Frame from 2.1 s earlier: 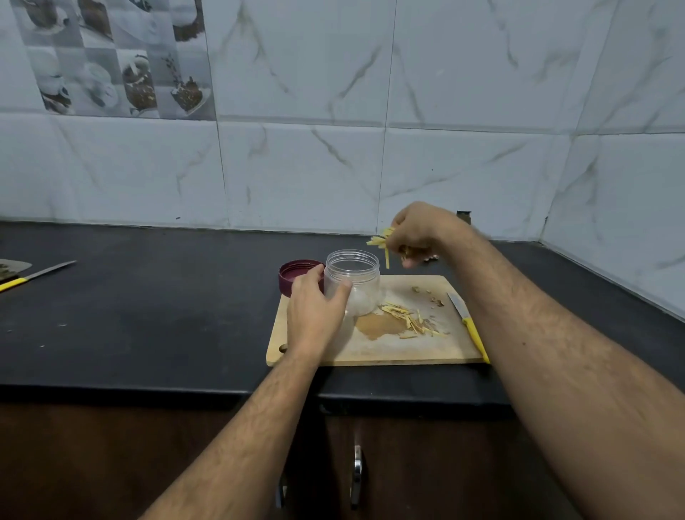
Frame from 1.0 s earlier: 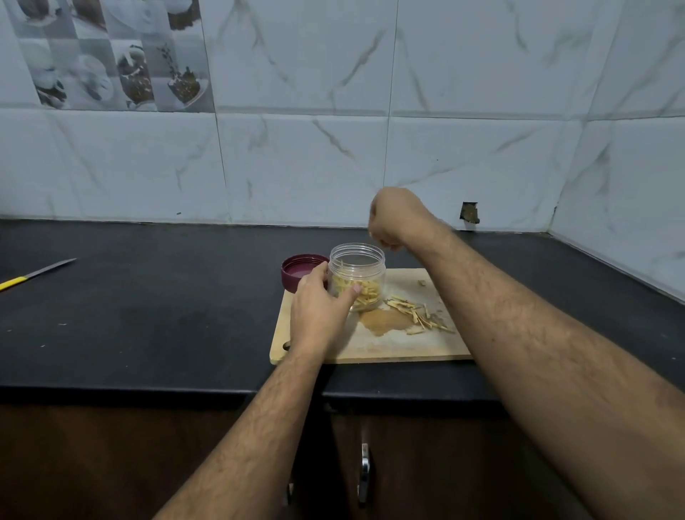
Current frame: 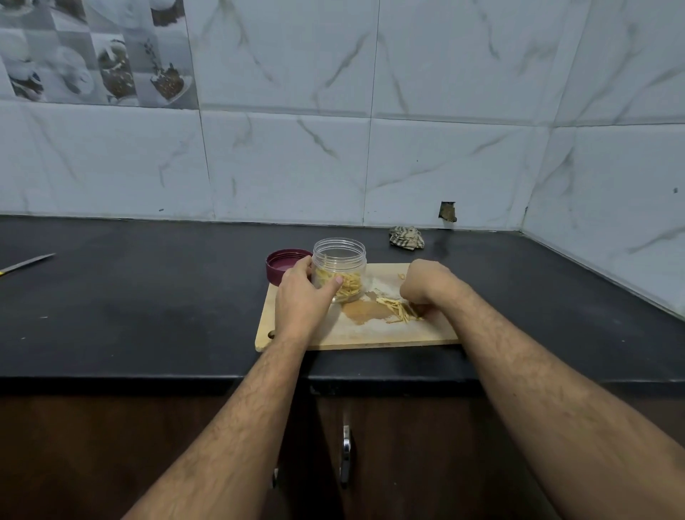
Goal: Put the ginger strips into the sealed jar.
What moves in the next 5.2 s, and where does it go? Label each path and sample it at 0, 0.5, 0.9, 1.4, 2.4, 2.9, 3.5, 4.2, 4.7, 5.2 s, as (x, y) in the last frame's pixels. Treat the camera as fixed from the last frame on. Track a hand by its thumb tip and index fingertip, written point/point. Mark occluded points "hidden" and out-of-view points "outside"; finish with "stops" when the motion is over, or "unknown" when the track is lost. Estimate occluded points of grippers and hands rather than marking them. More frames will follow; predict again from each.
bunch of ginger strips: (398, 308) (393, 306) (394, 308) (386, 307) (391, 312) (384, 311) (384, 306) (383, 304) (385, 261) (341, 254)
left hand: (340, 274)/(310, 254) (340, 274)/(310, 254) (339, 274)/(311, 255) (339, 273)/(311, 254) (338, 274)/(310, 254) (339, 273)/(311, 254) (313, 260)/(298, 260) (312, 259)/(303, 261) (311, 258)/(306, 263) (306, 259)/(312, 267)
right hand: (418, 289)/(414, 300) (405, 330)/(413, 316) (412, 322)/(393, 290) (400, 312)/(391, 300) (387, 295)/(389, 302) (395, 319)/(386, 308) (393, 308)/(398, 304) (397, 312)/(396, 302) (393, 271)/(397, 268) (344, 247)/(344, 246)

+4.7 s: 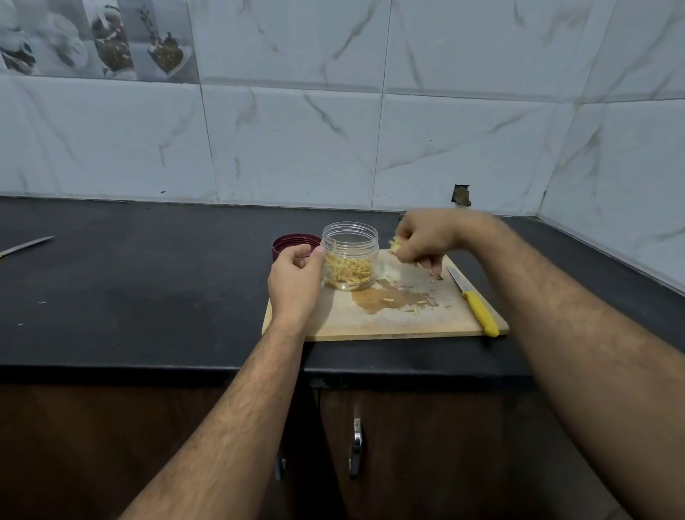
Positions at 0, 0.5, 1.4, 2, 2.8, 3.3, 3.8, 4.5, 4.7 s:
bunch of ginger strips: (399, 247) (352, 239) hidden hidden hidden hidden hidden hidden hidden
left hand: (320, 243)/(314, 247) (314, 244)/(321, 252) (316, 245)/(321, 254) (317, 245)/(322, 254) (317, 245)/(322, 253) (317, 243)/(324, 254) (289, 229)/(295, 239) (282, 243)/(277, 259) (281, 246)/(278, 257)
right hand: (407, 257)/(412, 254) (355, 231)/(355, 230) (390, 299)/(398, 300) (421, 299)/(428, 300) (422, 310)/(420, 308) (397, 233)/(401, 239) (365, 226)/(361, 229) (374, 215)/(371, 231) (380, 231)/(368, 238)

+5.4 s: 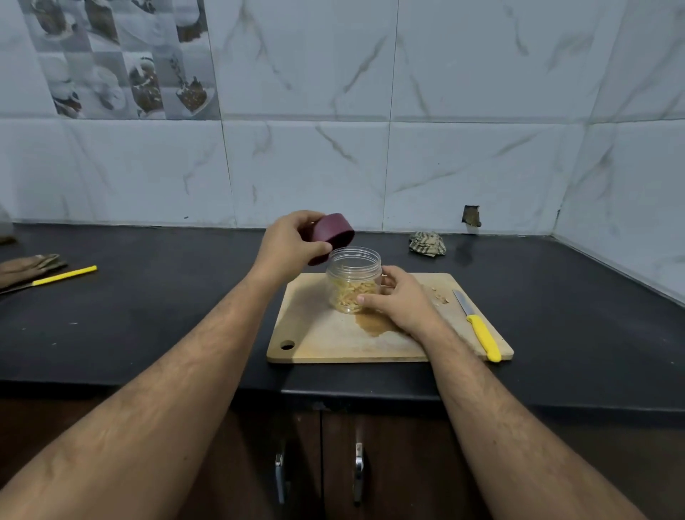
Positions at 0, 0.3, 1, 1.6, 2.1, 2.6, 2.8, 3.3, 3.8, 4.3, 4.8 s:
clear plastic jar: (354, 281) (355, 285) (352, 286) (353, 287) (354, 284) (376, 270) (373, 275) (368, 279) (364, 281) (369, 267) (370, 271)
maroon jar lid: (330, 235) (354, 243) (360, 250) (358, 249) (358, 243) (365, 231) (361, 237) (358, 243) (360, 241) stops
bunch of ginger strips: (353, 295) (355, 297) (350, 296) (351, 295) (352, 290) (385, 277) (381, 279) (375, 285) (367, 292) (379, 278) (378, 280)
left hand: (329, 250)/(327, 222) (343, 264)/(356, 237) (354, 249)/(355, 227) (358, 269)/(351, 225) (361, 248)/(339, 207) (346, 232)/(342, 212) (372, 230)/(349, 212) (383, 232)/(354, 218) (374, 239)/(360, 216) (377, 207)/(336, 225) (372, 237)/(352, 218)
right hand: (351, 302)/(370, 275) (357, 305)/(371, 276) (353, 303)/(367, 273) (342, 300)/(362, 275) (348, 293)/(364, 266) (364, 280)/(389, 248) (360, 285)/(383, 251) (354, 289)/(377, 253) (353, 288)/(368, 261) (345, 287)/(385, 239) (348, 286)/(387, 242)

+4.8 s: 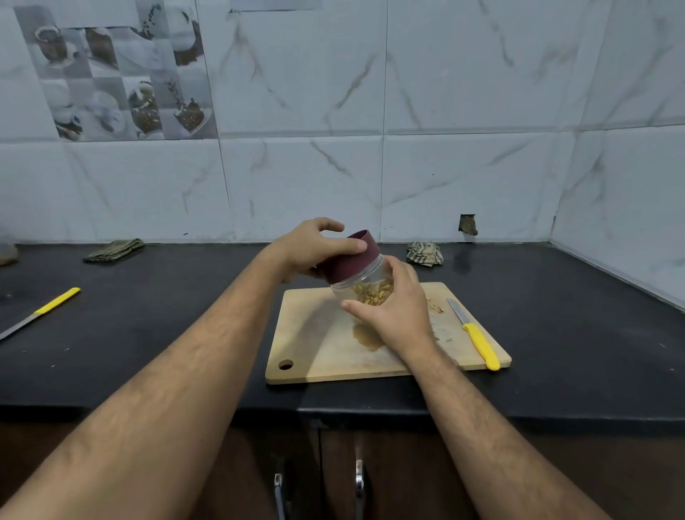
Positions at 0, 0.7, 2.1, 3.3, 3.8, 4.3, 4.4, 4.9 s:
clear plastic jar: (365, 284) (363, 286) (359, 298) (358, 258) (348, 258) stops
maroon jar lid: (351, 256) (346, 259) (350, 264) (358, 227) (347, 230) (343, 236) stops
bunch of ginger strips: (372, 294) (370, 294) (362, 308) (358, 273) (347, 267) stops
left hand: (365, 251)/(346, 232) (362, 242)/(338, 240) (372, 251)/(357, 233) (338, 234)/(346, 241) (330, 239)/(339, 238) (325, 249)/(334, 248) (323, 251)/(330, 252) (321, 252)/(318, 252)
right hand: (344, 301)/(381, 255) (346, 301)/(376, 255) (342, 308)/(360, 272) (372, 236)/(367, 247) (349, 247)/(358, 242) (346, 259)/(354, 245) (350, 258)/(364, 243) (386, 264)/(395, 248)

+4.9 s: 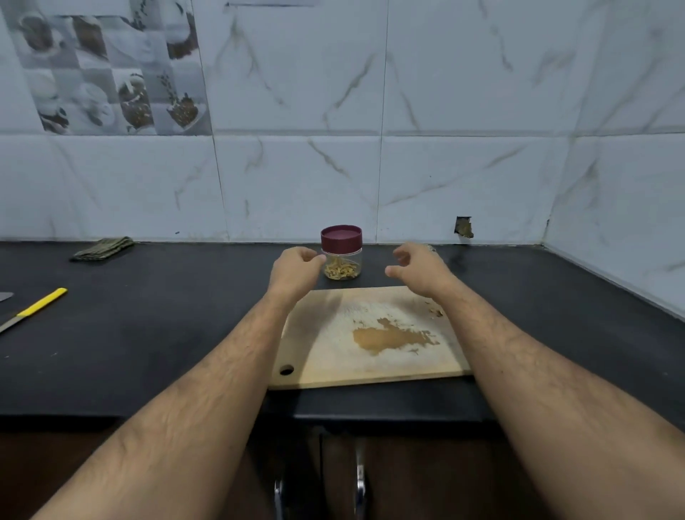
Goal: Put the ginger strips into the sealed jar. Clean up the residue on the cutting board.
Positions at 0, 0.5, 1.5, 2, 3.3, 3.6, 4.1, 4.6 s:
wooden cutting board: (377, 336) (378, 334) (396, 333) (501, 387) outside outside outside outside
small yellow-handled knife: hidden (480, 346) (512, 340) outside outside outside outside outside
left hand: (321, 254)/(317, 254) (289, 311)/(277, 319) (312, 327)/(291, 333) (393, 367)/(381, 368) outside outside outside outside
right hand: (387, 267)/(396, 251) (467, 316)/(476, 317) (521, 348)/(523, 348) outside outside outside outside outside

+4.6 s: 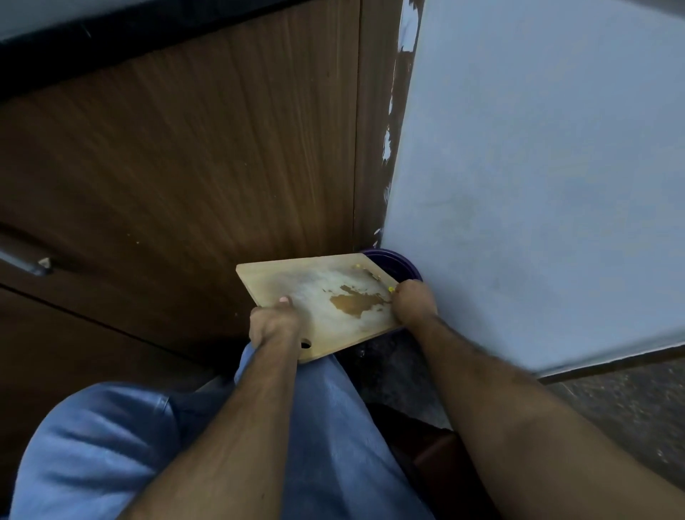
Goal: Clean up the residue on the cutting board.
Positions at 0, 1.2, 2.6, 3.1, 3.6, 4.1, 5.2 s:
wooden cutting board: (326, 303) (328, 302) (325, 294) (325, 291) (286, 294) (113, 344) outside
small yellow-handled knife: (390, 287) (390, 287) (400, 277) (399, 260) (378, 254) (282, 253) outside
left hand: (283, 296)/(269, 316) (285, 294)/(267, 316) (277, 289)/(263, 309) (266, 286)/(258, 306) (190, 309)/(196, 313) outside outside
right hand: (403, 294)/(401, 301) (398, 292)/(401, 302) (402, 279)/(407, 284) (405, 263)/(414, 262) (390, 262)/(392, 262) (309, 274)/(320, 242) outside

